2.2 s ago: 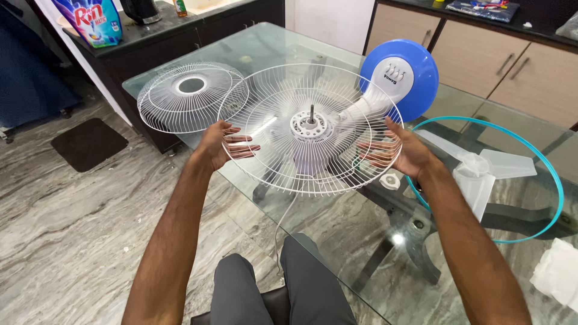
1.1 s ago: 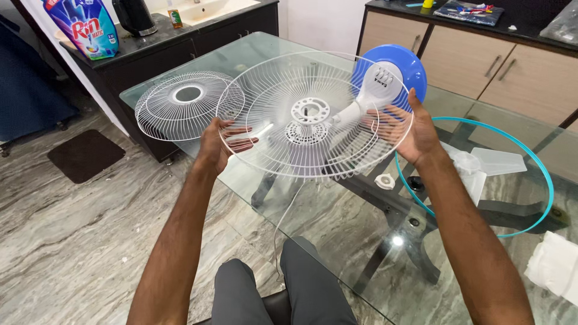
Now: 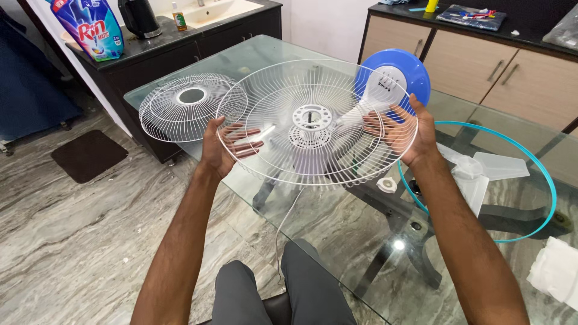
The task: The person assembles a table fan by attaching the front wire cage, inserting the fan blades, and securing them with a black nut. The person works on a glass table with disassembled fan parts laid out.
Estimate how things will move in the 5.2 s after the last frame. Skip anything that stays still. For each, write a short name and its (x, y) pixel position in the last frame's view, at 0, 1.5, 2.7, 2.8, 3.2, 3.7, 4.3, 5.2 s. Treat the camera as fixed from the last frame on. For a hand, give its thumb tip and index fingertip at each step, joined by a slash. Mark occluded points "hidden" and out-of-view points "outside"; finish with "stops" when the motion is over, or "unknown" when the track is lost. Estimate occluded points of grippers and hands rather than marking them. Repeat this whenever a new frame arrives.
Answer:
white wire rear fan guard: (313, 119) (314, 132) (315, 134) (315, 135) (315, 134) (315, 135) (313, 130) (309, 106)
left hand: (221, 118)/(242, 123) (240, 160)/(253, 159) (242, 159)/(256, 164) (243, 158)/(256, 164) (245, 167)/(258, 166) (242, 165)/(258, 167) (234, 152)/(259, 164) (221, 122)/(223, 108)
right hand: (414, 95)/(386, 104) (404, 110)/(384, 103) (403, 111)/(383, 112) (403, 112)/(384, 114) (405, 109)/(385, 111) (407, 109)/(385, 111) (408, 104)/(381, 113) (397, 118)/(376, 116)

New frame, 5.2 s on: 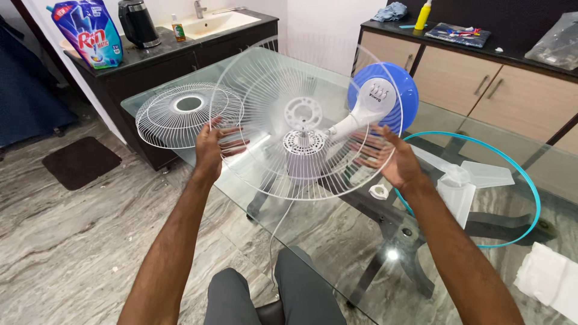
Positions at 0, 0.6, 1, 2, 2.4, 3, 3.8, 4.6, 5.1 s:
white wire rear fan guard: (304, 115) (305, 123) (303, 110) (307, 136) (309, 142) stops
left hand: (219, 130)/(221, 116) (220, 127)/(238, 126) (222, 131)/(237, 124) (234, 149)/(245, 139) (238, 159)/(259, 155) (238, 160)/(260, 157) (241, 171)/(263, 165) (254, 186)/(271, 175) (260, 197)/(272, 179)
right hand: (388, 127)/(369, 125) (405, 119)/(368, 126) (386, 130)/(367, 125) (407, 120)/(365, 129) (405, 122)/(365, 131) (404, 124)/(365, 133) (403, 116)/(361, 129) stops

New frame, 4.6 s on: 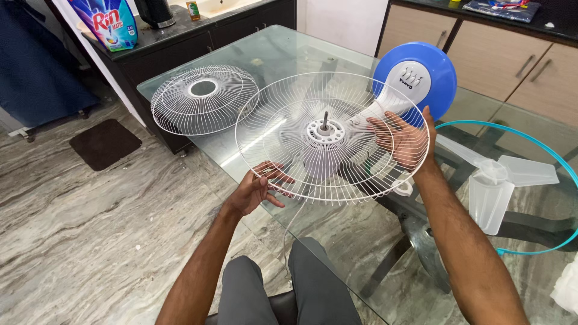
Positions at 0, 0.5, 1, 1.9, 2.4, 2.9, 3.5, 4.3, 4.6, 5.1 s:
white wire rear fan guard: (327, 134) (325, 133) (325, 133) (324, 133) (322, 127) (313, 86) (316, 93) (325, 126) (322, 123) (322, 132)
left hand: (264, 178)/(283, 165) (270, 189)/(284, 169) (219, 143)/(254, 141) (244, 144)/(259, 140) (247, 155)/(255, 134) (246, 149)/(234, 112) (216, 125)/(221, 107) (240, 143)/(255, 140) (241, 144)/(254, 141) (246, 151)/(257, 148)
right hand: (431, 108)/(386, 114) (427, 105)/(386, 108) (421, 104)/(383, 109) (431, 108)/(384, 115) (433, 103)/(389, 105) (419, 116)/(383, 108) (402, 131)/(383, 120) (437, 117)/(401, 114) (430, 117)/(399, 113) (423, 120)/(393, 119)

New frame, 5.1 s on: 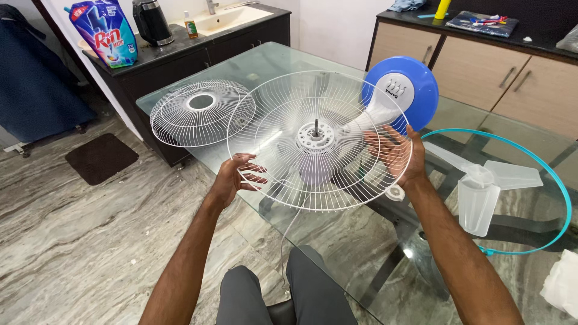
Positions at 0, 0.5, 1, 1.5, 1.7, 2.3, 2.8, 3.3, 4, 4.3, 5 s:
left hand: (244, 157)/(254, 155) (246, 158)/(258, 159) (245, 158)/(261, 164) (245, 160)/(262, 164) (246, 159)/(262, 163) (243, 158)/(261, 164) (238, 152)/(240, 149) (250, 162)/(235, 143) (249, 155)/(237, 141) (248, 158)/(234, 141) (235, 139)/(217, 133)
right hand: (410, 125)/(383, 125) (409, 125)/(380, 127) (409, 122)/(379, 128) (408, 121)/(377, 127) (410, 120)/(381, 128) (412, 124)/(383, 131) (412, 125)/(384, 132) (399, 126)/(399, 115) (402, 130)/(396, 124) (400, 134)/(399, 124) (407, 153)/(405, 152)

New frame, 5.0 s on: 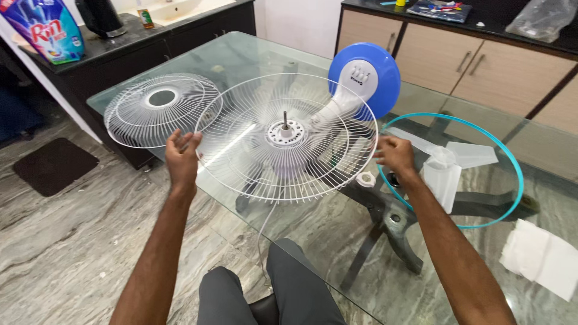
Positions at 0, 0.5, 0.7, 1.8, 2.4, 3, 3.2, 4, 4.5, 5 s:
white plastic lock nut: (366, 179) (364, 179) (362, 181) (283, 129) (280, 128) (280, 128) (279, 129) (280, 130) (279, 127) (282, 131)
left hand: (199, 136)/(179, 130) (189, 129)/(174, 123) (195, 125)/(187, 120) (294, 151)/(274, 127) (294, 152)/(273, 122) (296, 153)/(274, 126) stops
right hand: (376, 138)/(374, 137) (366, 188)/(360, 170) (365, 188)/(360, 171) (284, 128)/(278, 112) (287, 135)/(279, 118) (280, 135)/(290, 121) (279, 135)/(289, 120) (290, 135)/(278, 124) (280, 137)/(288, 122) (293, 135)/(275, 126)

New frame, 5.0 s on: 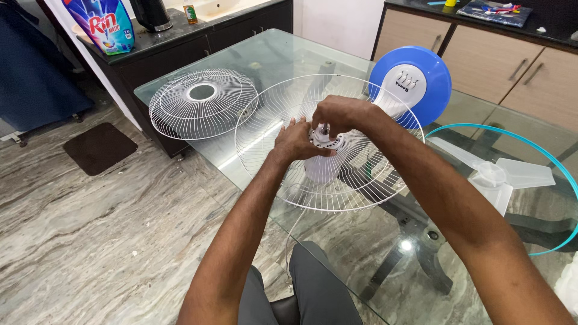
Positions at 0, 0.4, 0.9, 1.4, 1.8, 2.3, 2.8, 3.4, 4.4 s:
right hand: (333, 141)/(314, 130) (334, 140)/(316, 128) (326, 142)/(330, 129) (320, 142)/(339, 134) (332, 142)/(328, 126) (336, 140)/(322, 126) (334, 132)/(313, 130) (331, 144)/(314, 131) (339, 148)/(331, 129)

